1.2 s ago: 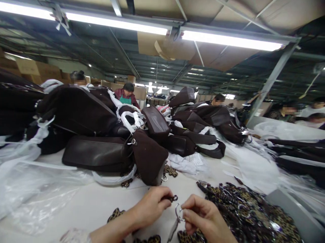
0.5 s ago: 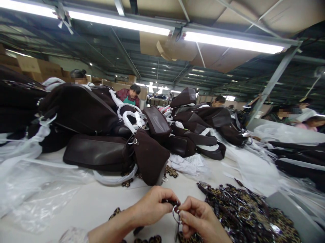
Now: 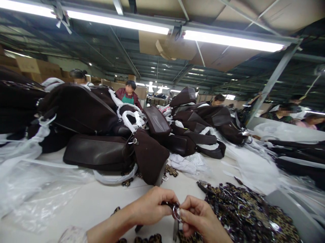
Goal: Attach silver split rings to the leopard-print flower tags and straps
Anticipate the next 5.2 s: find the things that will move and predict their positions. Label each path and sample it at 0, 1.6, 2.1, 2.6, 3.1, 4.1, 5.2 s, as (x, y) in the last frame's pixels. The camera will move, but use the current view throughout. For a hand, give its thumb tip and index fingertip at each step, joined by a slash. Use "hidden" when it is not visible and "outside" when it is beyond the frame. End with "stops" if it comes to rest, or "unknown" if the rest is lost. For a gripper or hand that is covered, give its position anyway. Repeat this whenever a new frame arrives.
dark brown handbag with wrapped handles: (150, 157) (164, 137) (161, 133) (157, 146) stops
left hand: (173, 214)/(182, 215) (165, 160)/(161, 140) (159, 156)/(159, 140) (147, 200)/(155, 198) (162, 213)/(166, 212) (170, 209)/(165, 214) (169, 219)/(166, 223)
right hand: (176, 208)/(181, 216) (168, 202)/(160, 202) (169, 218)/(160, 198) (175, 212)/(169, 217) (167, 207)/(167, 223) (169, 219)/(169, 216) (169, 222)/(170, 206)

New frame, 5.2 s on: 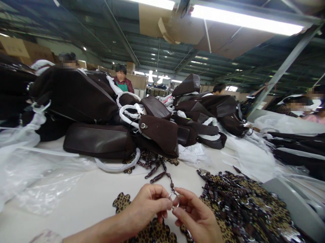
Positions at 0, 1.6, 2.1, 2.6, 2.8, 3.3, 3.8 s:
silver split ring: (174, 201) (174, 214) (172, 216) (192, 213) (200, 211) (190, 209) (176, 219)
leopard-print flower tag: hidden hidden hidden (160, 229) (160, 229) (157, 212) (166, 184)
left hand: (174, 205)/(170, 208) (174, 217)/(168, 205) (171, 217)/(165, 204) (159, 176)/(166, 182) (167, 210)/(172, 211) (163, 220)/(157, 207) (169, 180)/(159, 183)
right hand: (173, 208)/(174, 193) (176, 224)/(172, 214) unknown

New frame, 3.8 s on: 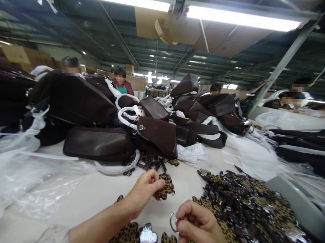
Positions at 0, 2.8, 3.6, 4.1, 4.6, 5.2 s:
dark brown handbag with wrapped handles: (158, 136) (158, 136) (158, 136) (158, 136) (158, 136) (159, 146)
silver split ring: (175, 221) (184, 203) hidden hidden hidden hidden
bunch of dark braided straps: (152, 162) (152, 162) (152, 162) (152, 162) (155, 166) (161, 183)
left hand: (167, 182)/(158, 185) (177, 207)/(193, 201) (123, 193)/(131, 186) (136, 188)/(144, 170) (153, 187)/(156, 172) (172, 174)/(171, 162)
right hand: (171, 225)/(178, 223) (186, 200)/(187, 204) unknown

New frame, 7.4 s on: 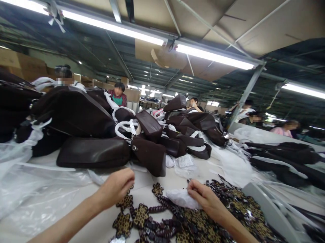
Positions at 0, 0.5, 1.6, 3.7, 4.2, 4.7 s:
small white plastic pouch: (182, 198) (176, 198) (175, 201) hidden hidden hidden
left hand: (133, 183)/(134, 184) (164, 192)/(162, 194) (166, 187)/(167, 186) (153, 214)/(158, 215) (154, 209)/(156, 208) (153, 189)/(158, 195)
right hand: (186, 191)/(190, 197) (185, 190)/(185, 193) (187, 191)/(186, 192) unknown

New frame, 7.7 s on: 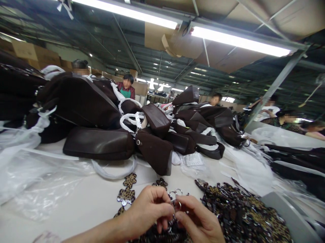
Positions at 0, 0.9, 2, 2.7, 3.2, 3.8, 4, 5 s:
silver split ring: (176, 206) (175, 214) (175, 212) (177, 211) (175, 210) (174, 213) (175, 209) (175, 210)
left hand: (173, 213)/(170, 210) (180, 212)/(174, 219) (178, 214)/(170, 216) (172, 211)/(176, 203) (172, 211)/(170, 211) (176, 214)/(171, 214) (178, 207)/(170, 210) (176, 210)/(173, 218)
right hand: (175, 211)/(174, 201) (177, 223)/(175, 212) (173, 220)/(177, 212) (178, 210)/(175, 205) (175, 218)/(173, 209) (174, 220)/(173, 212) (175, 216)/(178, 206) (177, 206)/(176, 212)

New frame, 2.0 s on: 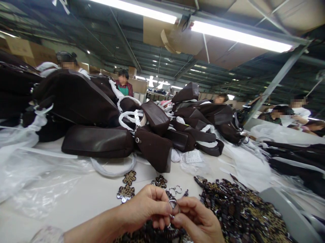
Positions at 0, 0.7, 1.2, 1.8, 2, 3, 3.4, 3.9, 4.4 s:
silver split ring: (174, 208) (176, 207) (174, 206) (173, 210) (174, 205) (174, 206) (170, 198) (172, 201) (170, 210)
left hand: (177, 210)/(169, 212) (171, 208)/(175, 200) (172, 208)/(170, 207) (175, 210)/(170, 211) (177, 204)/(170, 206) (175, 206)/(172, 214) (173, 203)/(168, 209) (174, 198)/(168, 204) (170, 212)/(166, 215)
right hand: (172, 216)/(176, 208) (177, 206)/(175, 202) (174, 214)/(172, 205) (173, 216)/(172, 208) (175, 212)/(177, 203) (176, 203)/(175, 208) (173, 205)/(169, 199) (174, 206)/(168, 207) (169, 219)/(169, 200)

